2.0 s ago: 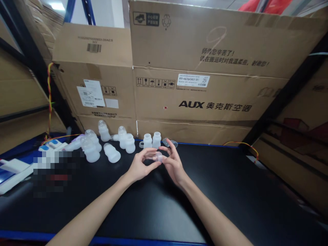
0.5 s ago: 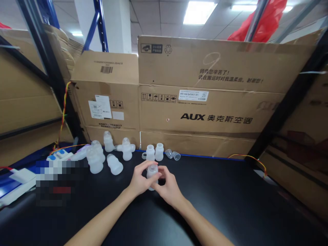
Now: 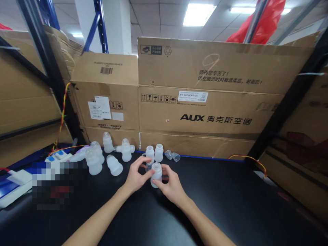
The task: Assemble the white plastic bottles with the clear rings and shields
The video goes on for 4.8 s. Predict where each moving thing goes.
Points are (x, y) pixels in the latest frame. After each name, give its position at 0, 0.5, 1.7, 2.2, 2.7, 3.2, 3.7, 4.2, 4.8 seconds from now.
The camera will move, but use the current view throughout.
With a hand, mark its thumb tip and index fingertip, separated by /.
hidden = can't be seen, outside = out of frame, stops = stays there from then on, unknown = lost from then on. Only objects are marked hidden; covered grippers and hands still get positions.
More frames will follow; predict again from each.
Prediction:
white plastic bottle: (156, 177) (158, 177) (159, 180) (154, 173) (147, 188) (156, 177) (136, 160) (143, 162) (159, 174)
clear ring with nipple: (156, 167) (158, 166) (161, 170) (161, 168) (158, 177) hidden hidden hidden hidden
clear dome shield: (176, 157) (176, 157) (176, 160) (166, 159) (162, 173) (166, 173) (136, 150) (143, 152) (161, 163)
left hand: (154, 168)/(152, 162) (153, 167)/(151, 164) (164, 181)/(164, 170) (162, 176)/(161, 170) (159, 176)/(160, 186) (164, 181)/(163, 173) (140, 155)/(135, 154) (145, 159)/(140, 157) (159, 174)/(158, 167)
right hand: (154, 182)/(157, 169) (156, 182)/(158, 168) (175, 164)/(174, 159) (167, 165)/(168, 153) (163, 178)/(160, 171) (166, 166)/(164, 169) (162, 176)/(160, 175) (164, 175)/(161, 174) (166, 176)/(165, 158)

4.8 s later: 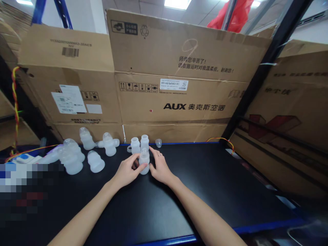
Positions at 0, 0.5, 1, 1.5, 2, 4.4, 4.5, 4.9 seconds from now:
white plastic bottle: (145, 164) (140, 166) (140, 166) (137, 164) (122, 152) (110, 156) stops
clear dome shield: (145, 153) (139, 154) (139, 155) (136, 153) (119, 144) (108, 145) stops
white plastic bottle: (135, 146) (135, 146) (135, 146) (135, 146) (135, 146) (140, 148) (144, 150) (156, 160)
clear dome shield: hidden hidden hidden hidden (145, 156) (152, 161) (152, 161) hidden
left hand: (145, 164)/(144, 158) (144, 165)/(138, 148) (143, 164)/(139, 148) (141, 161)/(137, 147) (128, 154)/(116, 138) (142, 151)/(138, 139) (146, 155)/(143, 143) (155, 168)/(156, 153)
right hand: (152, 165)/(150, 148) (148, 167)/(143, 156) (147, 170)/(140, 161) (147, 169)/(141, 159) (146, 168)/(140, 158) (225, 162)/(228, 158) (187, 159)/(188, 149) (152, 161)/(154, 151)

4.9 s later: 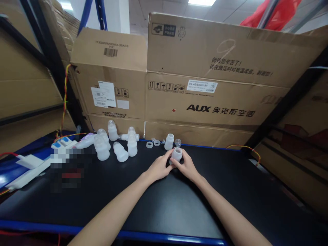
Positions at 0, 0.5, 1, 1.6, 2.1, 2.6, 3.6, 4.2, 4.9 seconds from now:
white plastic bottle: (176, 157) (178, 156) (183, 154) stops
clear plastic ring: (157, 143) (160, 146) (163, 149) (161, 148) stops
left hand: (175, 165)/(177, 151) (161, 152)/(163, 146) (162, 154)/(161, 153) (159, 146)/(155, 145) (160, 147)/(157, 146) (158, 146)/(156, 145) (156, 143)/(156, 142) (160, 149)/(161, 148) (160, 150)/(162, 145)
right hand: (172, 158)/(174, 149) (174, 158)/(177, 154) (177, 155)/(181, 152) (181, 154)/(186, 148) (181, 153)/(185, 148) (181, 153)/(185, 147) (181, 154)/(184, 147) stops

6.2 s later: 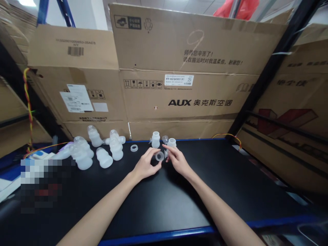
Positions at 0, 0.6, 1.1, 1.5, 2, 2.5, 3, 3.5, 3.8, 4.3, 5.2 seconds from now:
white plastic bottle: (172, 145) (172, 145) (172, 145) (172, 145) (171, 147) (168, 151) (165, 156) (165, 155) (163, 166) (148, 151) (160, 163)
clear plastic ring: (159, 156) (160, 156) (160, 158) (160, 162) (158, 153) (157, 148) (155, 152) (156, 149) (156, 155) (154, 147) hidden
clear dome shield: hidden hidden (178, 158) (178, 158) (178, 158) (178, 158) (178, 158) (178, 158) (178, 158) (178, 158) (166, 161)
left hand: (160, 161)/(162, 151) (161, 162)/(161, 153) (164, 163)/(163, 152) (164, 169)/(165, 156) (163, 159)/(162, 147) (160, 154)/(156, 145) (159, 159)/(158, 145) (154, 148)/(154, 147) (158, 154)/(161, 151) (156, 155)/(152, 142) (165, 166)/(165, 158)
right hand: (169, 151)/(162, 147) (163, 157)/(166, 157) (163, 160)/(158, 160) (159, 171)/(153, 163) (166, 153)/(166, 149) (167, 154)/(165, 144) (162, 161)/(161, 148) (161, 160)/(163, 147) (162, 159)/(159, 149) (176, 162)/(173, 155) (167, 152)/(169, 164)

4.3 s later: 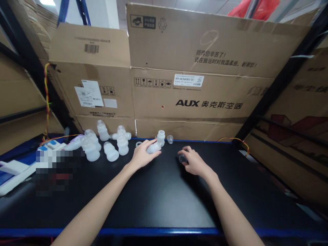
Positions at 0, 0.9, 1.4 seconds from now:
white plastic bottle: (153, 148) (164, 161) (148, 146)
clear dome shield: (182, 158) (171, 160) (148, 137)
left hand: (161, 152)/(158, 140) (169, 164)/(170, 156) (151, 144)/(147, 141)
right hand: (180, 162)/(178, 154) (172, 150)/(173, 163) (170, 152)/(170, 145)

